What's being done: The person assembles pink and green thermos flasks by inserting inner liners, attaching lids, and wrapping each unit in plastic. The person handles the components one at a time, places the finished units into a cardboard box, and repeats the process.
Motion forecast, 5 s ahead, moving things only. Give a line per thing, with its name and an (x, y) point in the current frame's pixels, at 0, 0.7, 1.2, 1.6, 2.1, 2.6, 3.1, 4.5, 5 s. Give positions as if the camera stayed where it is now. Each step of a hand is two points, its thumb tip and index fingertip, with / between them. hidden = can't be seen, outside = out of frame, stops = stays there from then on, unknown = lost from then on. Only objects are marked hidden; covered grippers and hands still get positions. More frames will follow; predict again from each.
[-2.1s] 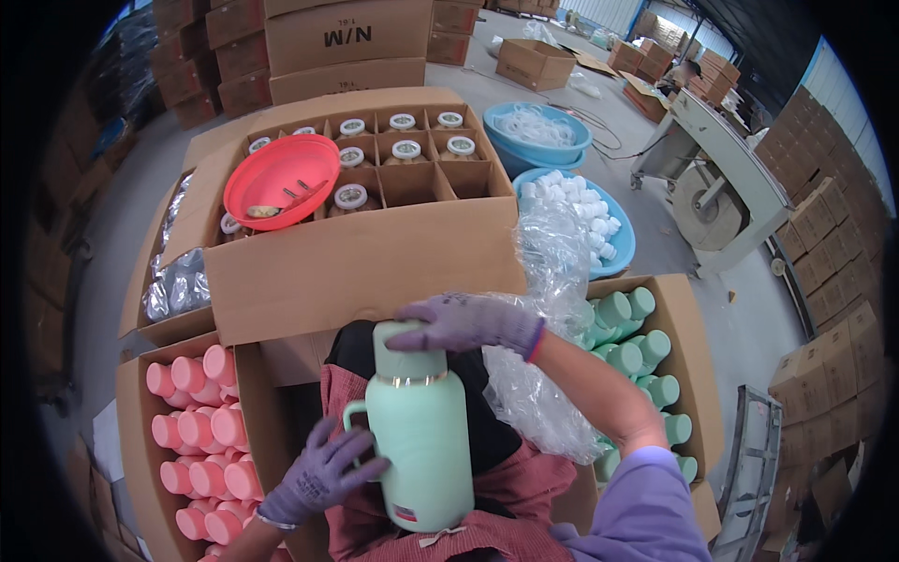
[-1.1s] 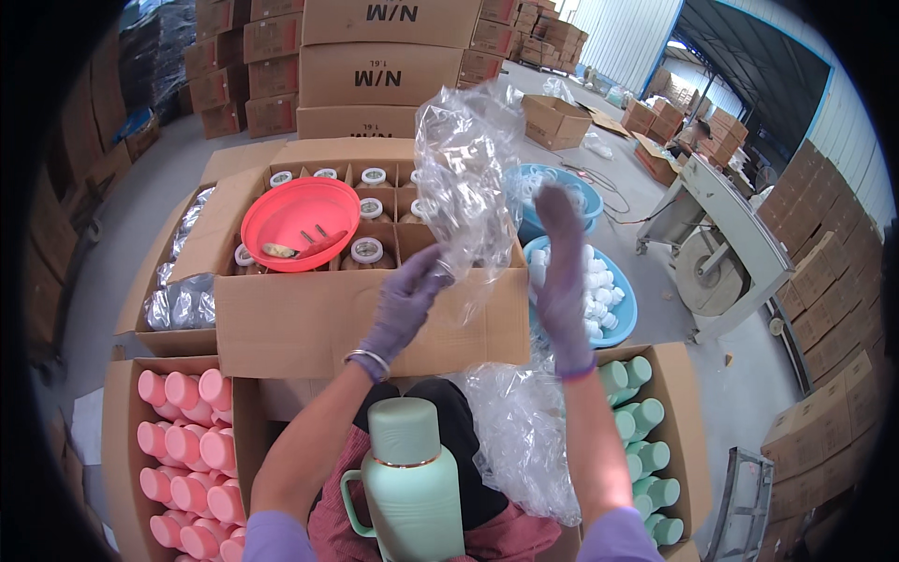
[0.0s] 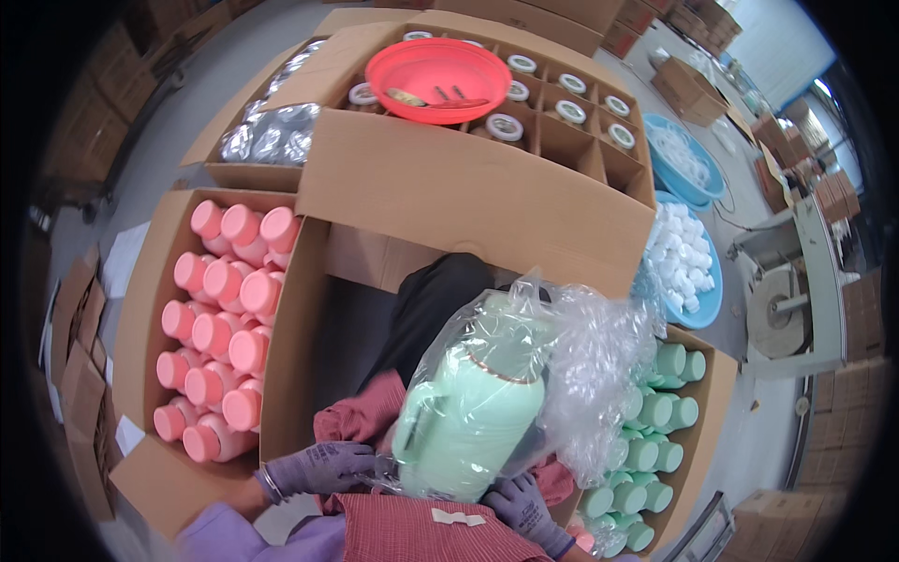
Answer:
mint green thermos flask: (475, 405) (207, 448) (239, 453) stops
clear plastic bag: (471, 386) (185, 467) (223, 450) stops
pink thermos body: (214, 440) (214, 440) (214, 440) (216, 427) (140, 381) (205, 306) (216, 305) (475, 399) (479, 403)
pink cup cap: (199, 443) (199, 443) (199, 443) (213, 397) (255, 299) (360, 151) (498, 85) (639, 160) (639, 160)
red plastic basin: (437, 80) (437, 80) (437, 80) (437, 80) (437, 80) (437, 80) (465, 78) (602, 145) (602, 145)
left hand: (367, 483)/(385, 472) (212, 472)/(215, 455) (226, 473)/(226, 465) (218, 425)/(189, 428) (171, 436)/(94, 312) (186, 315)/(172, 300) (258, 278)/(242, 260) (392, 305)/(425, 284) (466, 336)/(489, 296)
right hand: (488, 511)/(488, 499) (317, 499)/(301, 478) (333, 478)/(323, 464) (330, 474)/(319, 461) (294, 309)/(289, 293) (355, 170)/(360, 128) (476, 122)/(474, 108) (566, 337)/(569, 318) (510, 390)/(518, 303)

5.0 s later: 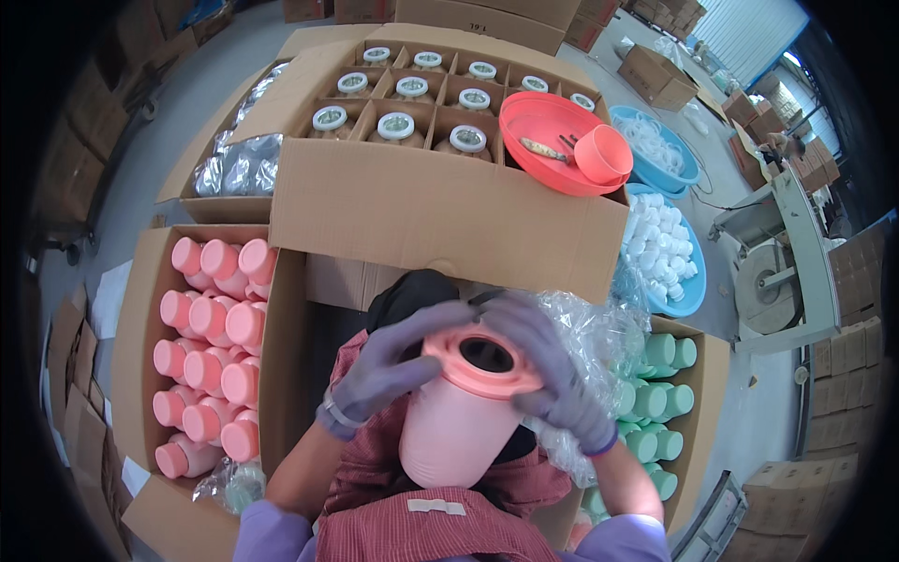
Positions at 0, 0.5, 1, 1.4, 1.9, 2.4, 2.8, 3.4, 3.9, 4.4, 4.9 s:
pink thermos body: (461, 419) (452, 406) (457, 405) (456, 405) (453, 412) (457, 400) (457, 400) (457, 400) (457, 400) (461, 414) (460, 421)
pink screw base with black center: (485, 357) (464, 334) (465, 334) (465, 331) (478, 335) (355, 208) (338, 190) (348, 172) (351, 310) (475, 344) (473, 365)
silver glass liner: (396, 132) (396, 132) (396, 132) (396, 132) (396, 132) (396, 132) (397, 135) (450, 178) (458, 370) hidden hidden
left hand: (440, 355)/(460, 311) (408, 319)/(436, 295) (396, 317)/(424, 277) (425, 372)/(452, 294) (446, 329)/(466, 315) (332, 212)/(330, 195) (296, 198)/(312, 174) (442, 228)/(420, 169) (325, 310)/(382, 302) (440, 377)/(466, 337) (442, 345)/(468, 328)
right hand: (490, 402)/(489, 315) (504, 382)/(489, 291) (526, 358)/(524, 285) (516, 351)/(507, 290) (521, 327)/(502, 322) (380, 238)/(390, 192) (396, 148)/(401, 105) (468, 342)/(460, 240) (483, 368)/(465, 334) (536, 326)/(516, 310) (508, 422)/(484, 382)

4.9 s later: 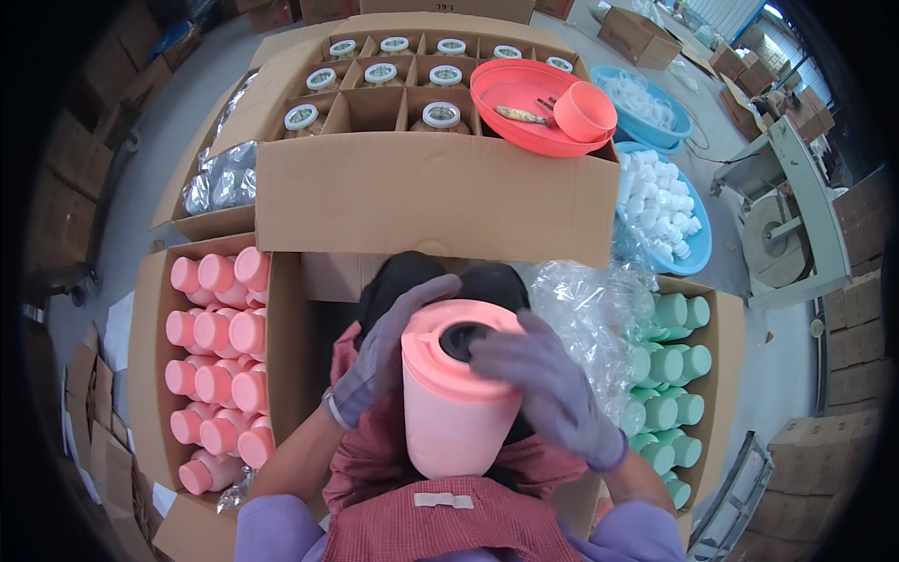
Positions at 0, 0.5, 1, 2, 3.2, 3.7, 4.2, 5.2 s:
pink thermos body: (459, 405) (493, 426) (498, 413) (456, 406) (467, 413) (488, 421) (388, 378) (392, 289)
pink screw base with black center: (465, 344) (545, 361) (530, 363) (471, 363) (495, 376) (517, 381) (328, 315) hidden
red two-pronged wrench: (546, 105) (546, 105) (546, 105) (546, 105) (551, 376) (524, 353) (509, 94) (509, 94)
left hand: (434, 328)/(460, 307) (516, 506)/(549, 461) (484, 464)/(502, 459) (401, 417)/(411, 375) (413, 399)/(443, 367) (452, 454)/(435, 383) (337, 385)/(345, 369) (363, 356)/(357, 362)
right hand: (508, 401)/(478, 361) (528, 383)/(534, 323) (512, 404)/(481, 336) (515, 254)/(504, 214) (547, 382)/(523, 365) (512, 375)/(514, 349) (540, 61)/(533, 53) (540, 252)/(517, 249)

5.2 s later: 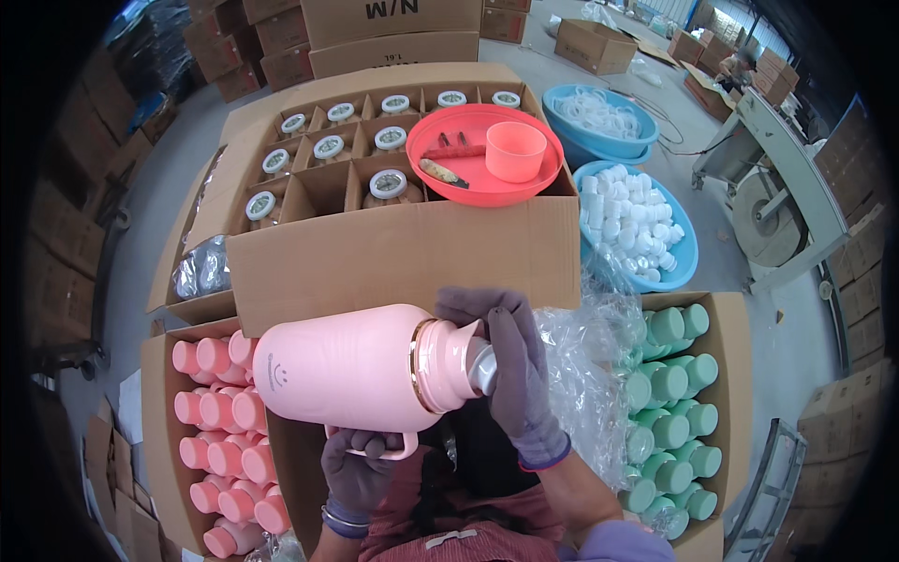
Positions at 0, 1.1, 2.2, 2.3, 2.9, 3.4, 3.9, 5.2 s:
pink thermos body: (365, 368) (328, 307) (351, 346) (361, 361) (314, 316) (344, 396) (442, 474) (442, 474)
pink cup cap: (515, 150) (430, 280) (438, 366) (462, 381) (461, 313) (476, 271) (430, 392) (430, 392)
left hand: (346, 435)/(341, 441) (307, 386)/(310, 366) (325, 408)/(333, 384) (339, 422)/(341, 395) (314, 393)/(324, 398) (355, 414)/(352, 373) (311, 433)/(331, 418) (382, 262)/(364, 135)
right hand: (487, 327)/(464, 326) (450, 316)/(394, 230) (457, 407)/(426, 436) (468, 417)/(440, 460) (447, 346)/(448, 258) (475, 228)/(441, 262) (587, 330)/(589, 311) (569, 296)/(585, 293)

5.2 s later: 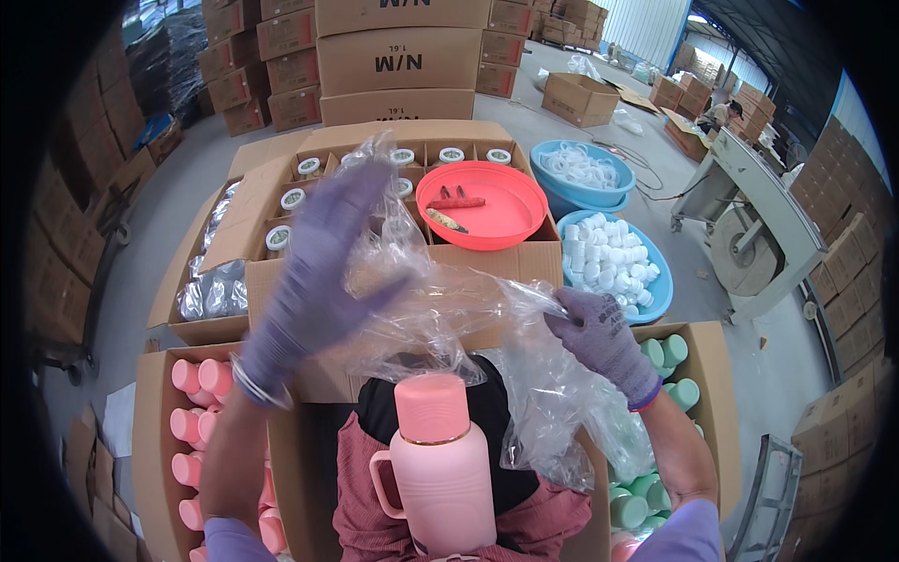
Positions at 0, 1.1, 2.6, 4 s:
pink thermos body: (441, 485) (441, 485) (426, 492) (693, 433)
pink cup cap: (431, 406) (431, 406) (389, 397) (639, 353)
clear plastic bag: (414, 288) (354, 279) (417, 474) (703, 455)
left hand: (405, 282)/(402, 181) (359, 324)/(332, 299) (340, 492)/(340, 461) (598, 435)/(622, 425)
right hand: (551, 318)/(565, 316) (432, 318)/(438, 309) outside/(504, 559) (722, 518)/(707, 514)

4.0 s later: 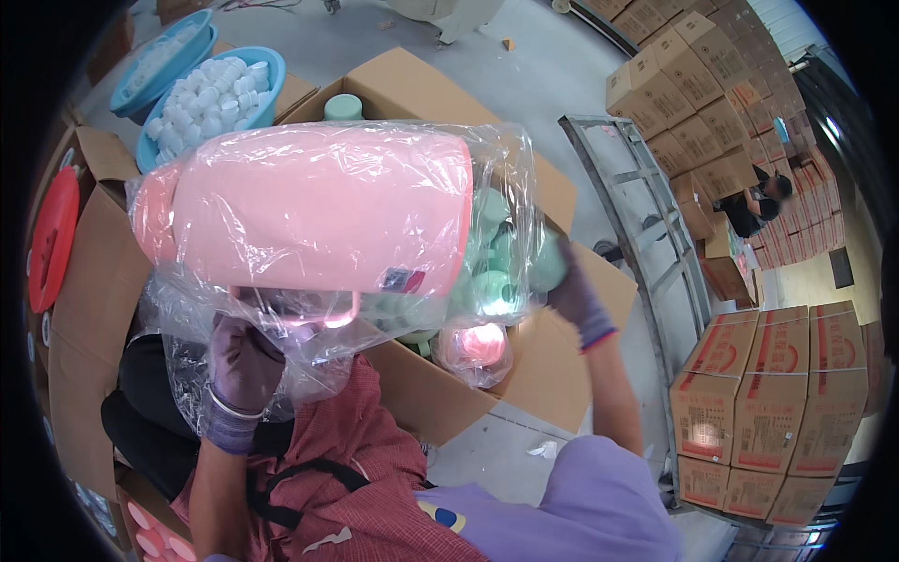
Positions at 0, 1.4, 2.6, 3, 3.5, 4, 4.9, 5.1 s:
pink thermos body: (316, 211) (363, 339) hidden hidden hidden hidden hidden hidden
silver glass liner: (48, 332) (48, 332) (48, 332) (48, 332) (60, 324) hidden (150, 457) hidden
clear plastic bag: (344, 232) (359, 341) hidden hidden hidden hidden hidden hidden
mint green thermos body: (525, 261) (135, 436) (177, 473) (162, 482) (157, 475) (157, 475) (157, 475) (174, 487)
mint green cup cap: (548, 261) (279, 502) (51, 237) stops
green screw base with black center: hidden (65, 396) (130, 437) (114, 440) (87, 443) hidden (99, 449) (125, 437)
left hand: (228, 316)/(251, 274) (74, 449)/(72, 411) (113, 476)/(111, 440) (134, 485)/(92, 419) (94, 477)/(83, 444) unknown
right hand: (554, 241)/(536, 242) (268, 522)/(203, 483) (168, 418)/(122, 392) (95, 405)/(102, 394) (66, 332)/(53, 308) unknown

